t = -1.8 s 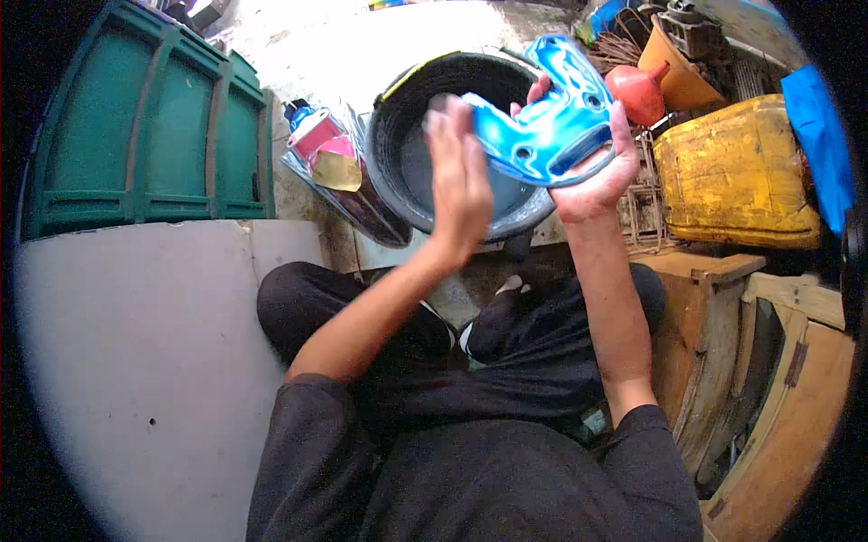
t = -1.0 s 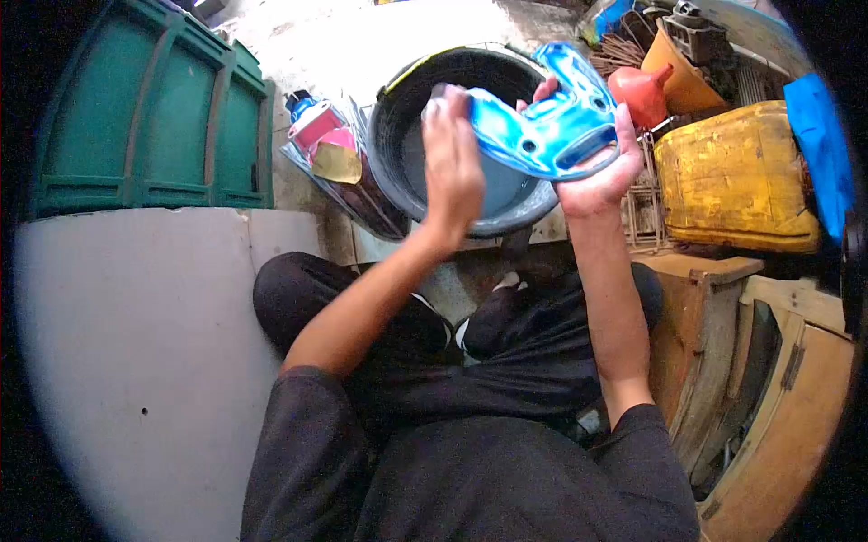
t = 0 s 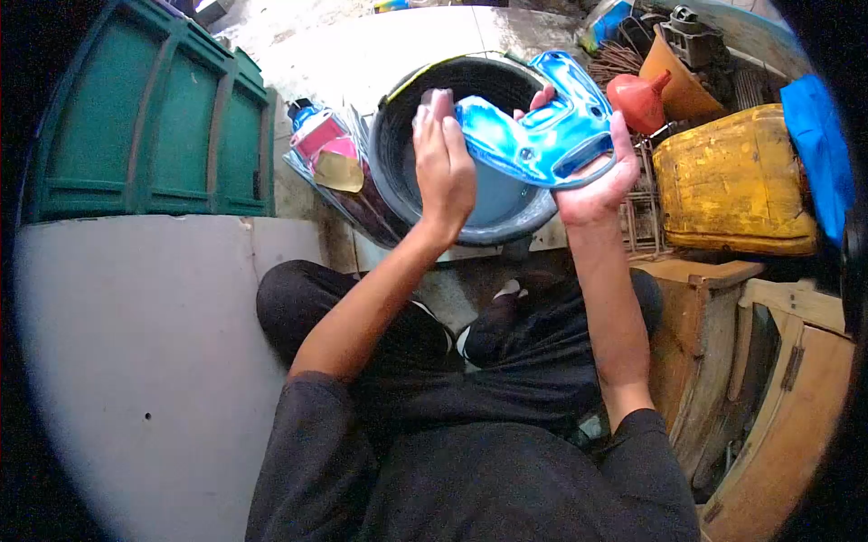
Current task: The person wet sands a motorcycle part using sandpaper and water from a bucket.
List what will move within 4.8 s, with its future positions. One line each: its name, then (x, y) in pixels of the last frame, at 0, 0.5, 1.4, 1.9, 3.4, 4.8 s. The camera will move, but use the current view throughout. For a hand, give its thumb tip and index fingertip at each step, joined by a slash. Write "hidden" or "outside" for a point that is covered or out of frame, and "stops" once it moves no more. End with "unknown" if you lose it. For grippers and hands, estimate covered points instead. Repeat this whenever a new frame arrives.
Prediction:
dark piece of sandpaper: (434, 99) (443, 102) (510, 136) (493, 123) (443, 105) (451, 113)
left hand: (464, 125)/(464, 101) (468, 125)/(464, 98) (515, 177)/(519, 136) (509, 167)/(507, 123) (469, 129)/(458, 103) (472, 133)/(463, 109)

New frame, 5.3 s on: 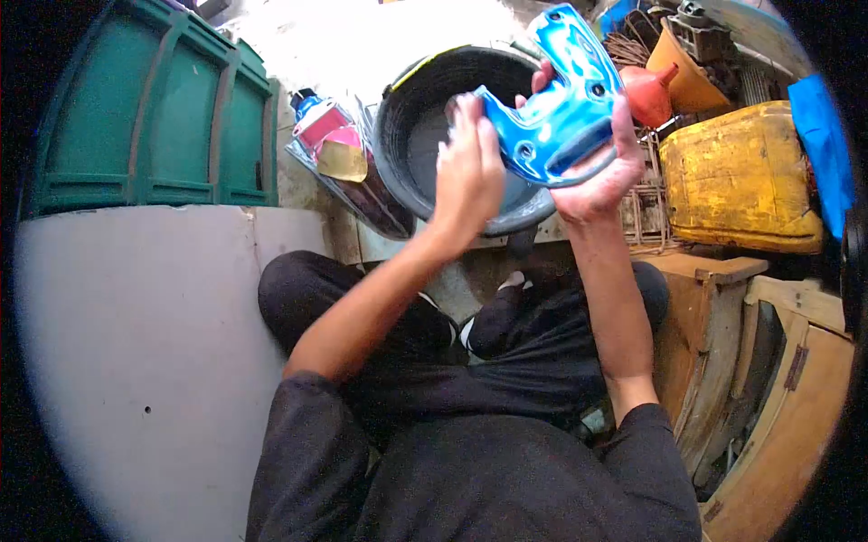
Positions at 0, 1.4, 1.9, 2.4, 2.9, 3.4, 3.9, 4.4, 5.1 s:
dark piece of sandpaper: (457, 106) (484, 106) (456, 101) (454, 102) (460, 103) (461, 92) (455, 88) (470, 91) (515, 135)
left hand: (483, 123)/(475, 100) (508, 145)/(500, 113) (480, 131)/(487, 108) (468, 120)/(477, 100) (469, 114)/(482, 102) (481, 117)/(494, 106) (480, 117)/(490, 100) (503, 135)/(504, 104) (563, 217)/(550, 143)
right hand: (626, 97)/(574, 58) (631, 100)/(577, 63) (624, 103)/(567, 75) (625, 116)/(573, 91) (619, 102)/(567, 77) (632, 101)/(580, 71) (628, 102)/(565, 72) (636, 106)/(574, 74) (622, 104)/(575, 76)

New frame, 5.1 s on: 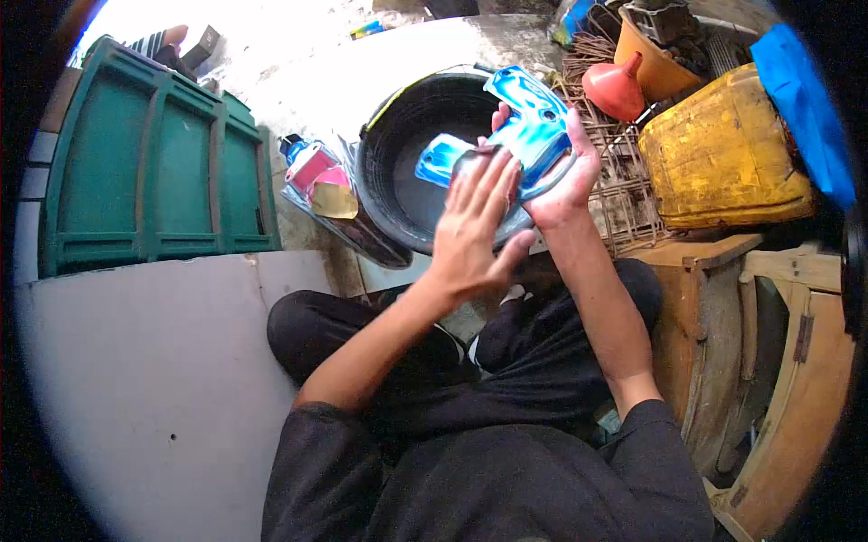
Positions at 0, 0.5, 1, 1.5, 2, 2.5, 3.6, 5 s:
blue U-shaped motorcycle cover: (526, 142) (521, 140) (523, 145) (515, 149) (511, 154) (510, 150) (514, 144) (522, 151)
dark piece of sandpaper: (475, 160) (474, 145) (433, 137) (437, 131) (428, 131) (425, 132) (419, 129) (481, 164)
left hand: (532, 230)/(509, 161) (512, 199)/(506, 154) (484, 166)/(458, 126) (472, 161)/(464, 127) (458, 156)/(454, 131) (471, 155)/(459, 126) (454, 144)/(434, 118) (510, 217)/(520, 178)

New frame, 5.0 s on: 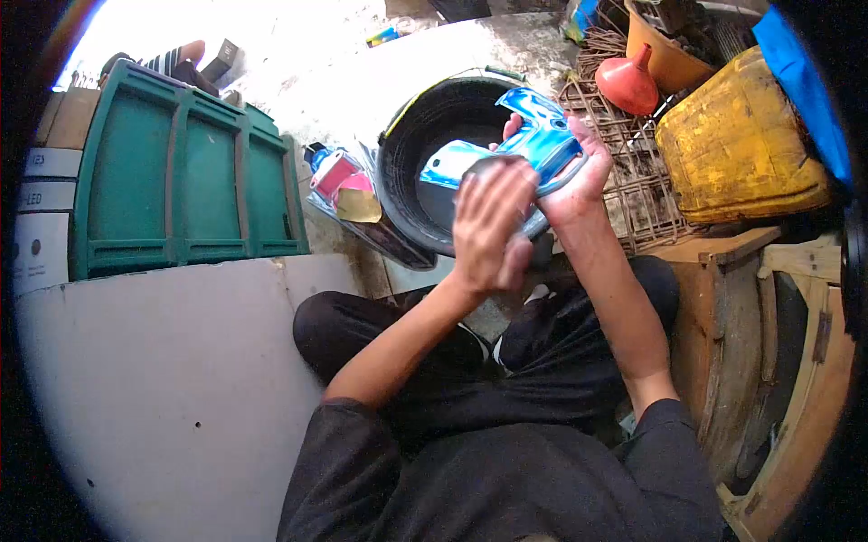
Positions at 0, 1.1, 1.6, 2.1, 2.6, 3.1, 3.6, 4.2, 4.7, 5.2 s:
blue U-shaped motorcycle cover: (532, 152) (538, 125) (553, 137) (544, 144) (536, 156) (528, 174) (514, 179) (494, 185) (497, 187) (513, 183)
dark piece of sandpaper: (488, 167) (484, 138) (464, 87) (496, 132) (494, 166) (486, 171) (478, 173) (435, 153) (439, 152) (475, 153)
left hand: (518, 217)/(527, 179) (509, 191)/(524, 149) (484, 147)/(519, 113) (494, 231)/(529, 138) (505, 237)/(520, 174) (512, 243)/(512, 174) (512, 219)/(489, 163) (482, 189)/(462, 147) (475, 176)/(452, 141) (508, 205)/(496, 156)
right hand: (573, 117)/(533, 103) (580, 99)/(526, 76) (640, 82)/(563, 60) (588, 78)/(559, 77) (557, 111)/(535, 84) (577, 108)/(548, 116) (570, 130)/(542, 126) (565, 133)/(539, 130) (566, 131)/(540, 132) (567, 127)/(535, 126)

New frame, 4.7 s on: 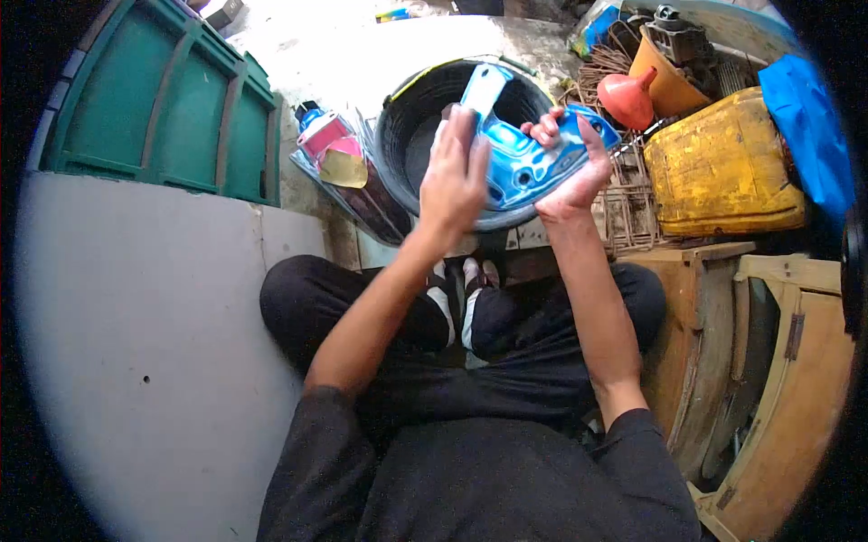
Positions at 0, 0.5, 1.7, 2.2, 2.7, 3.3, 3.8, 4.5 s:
blue U-shaped motorcycle cover: (510, 157) (527, 155) (513, 159) (534, 150) (541, 142) (553, 142) stops
dark piece of sandpaper: (458, 115) (497, 120) (467, 102) (500, 142) (497, 128) (482, 136) (499, 144) (440, 111)
left hand: (491, 142)/(471, 108) (521, 174)/(516, 127) (465, 132)/(477, 98) (515, 186)/(529, 159) (506, 180)/(514, 139) (486, 168)/(497, 139) (498, 189)/(515, 159) (461, 151)/(471, 126)
right hand: (586, 117)/(560, 114) (588, 114)/(558, 107) (601, 108)/(570, 106) (606, 99)/(545, 87) (582, 113)/(541, 98) (607, 123)/(566, 100) stops

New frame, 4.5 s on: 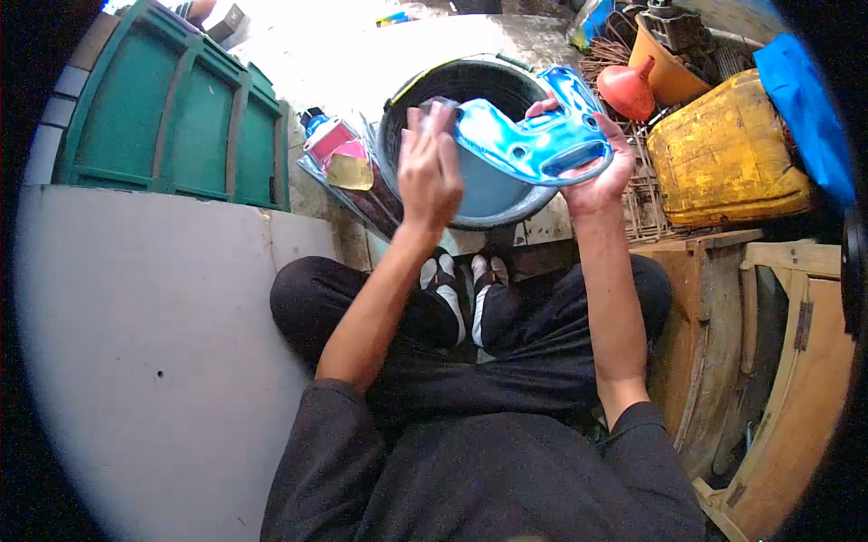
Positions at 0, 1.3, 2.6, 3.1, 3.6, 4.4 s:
dark piece of sandpaper: (435, 111) (412, 110) (447, 122) stops
left hand: (458, 149)/(467, 124) (413, 118)/(421, 100) (449, 134)/(454, 123) (445, 133)/(452, 127) (451, 138)/(458, 131) (445, 141)/(453, 130)
right hand: (603, 114)/(559, 97) (604, 116)/(561, 91) (590, 122)/(557, 112) (582, 130)/(550, 120) (591, 130)/(557, 118) (600, 128)/(557, 111)

